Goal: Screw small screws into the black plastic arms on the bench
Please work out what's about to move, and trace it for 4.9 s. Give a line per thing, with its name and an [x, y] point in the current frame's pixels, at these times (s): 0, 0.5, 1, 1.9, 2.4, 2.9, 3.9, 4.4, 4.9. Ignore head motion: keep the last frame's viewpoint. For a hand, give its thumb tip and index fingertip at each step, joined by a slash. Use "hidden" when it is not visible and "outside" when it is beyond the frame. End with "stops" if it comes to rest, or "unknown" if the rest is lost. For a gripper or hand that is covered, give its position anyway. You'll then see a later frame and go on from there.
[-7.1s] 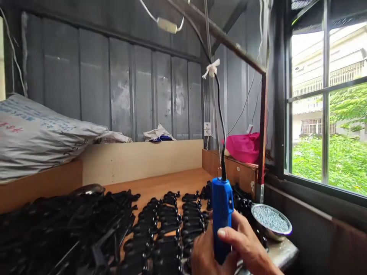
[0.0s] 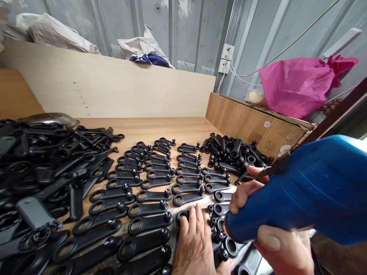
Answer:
blue electric screwdriver: [301, 195] hidden hidden [277, 181] [299, 214] [321, 249] [317, 236] [313, 226] [299, 202]
left hand: [232, 258]/[205, 212] [231, 258]/[205, 211] [230, 252]/[205, 212] [230, 258]/[209, 210] [235, 268]/[206, 217] [236, 260]/[205, 214] stops

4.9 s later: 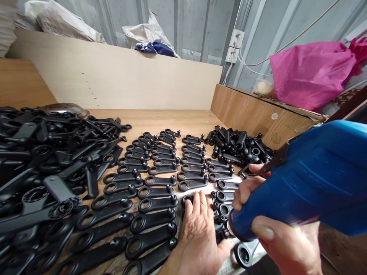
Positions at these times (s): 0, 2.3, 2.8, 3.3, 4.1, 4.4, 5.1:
blue electric screwdriver: [301, 183] hidden hidden hidden outside outside [363, 187]

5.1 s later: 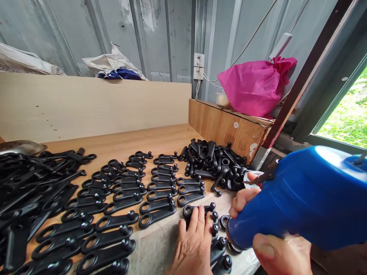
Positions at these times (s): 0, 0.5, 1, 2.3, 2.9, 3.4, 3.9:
blue electric screwdriver: [295, 200] [295, 202] [294, 202] [330, 228] [313, 228] [299, 226] [286, 224]
left hand: [224, 270]/[211, 217] [209, 243]/[210, 215] [212, 234]/[210, 214] outside/[210, 216] [230, 272]/[210, 217] outside/[211, 215] [223, 260]/[211, 213]
right hand: [242, 237]/[232, 219] [242, 237]/[230, 215] [235, 237]/[234, 214] [277, 266]/[263, 222] [263, 262]/[256, 231] unknown

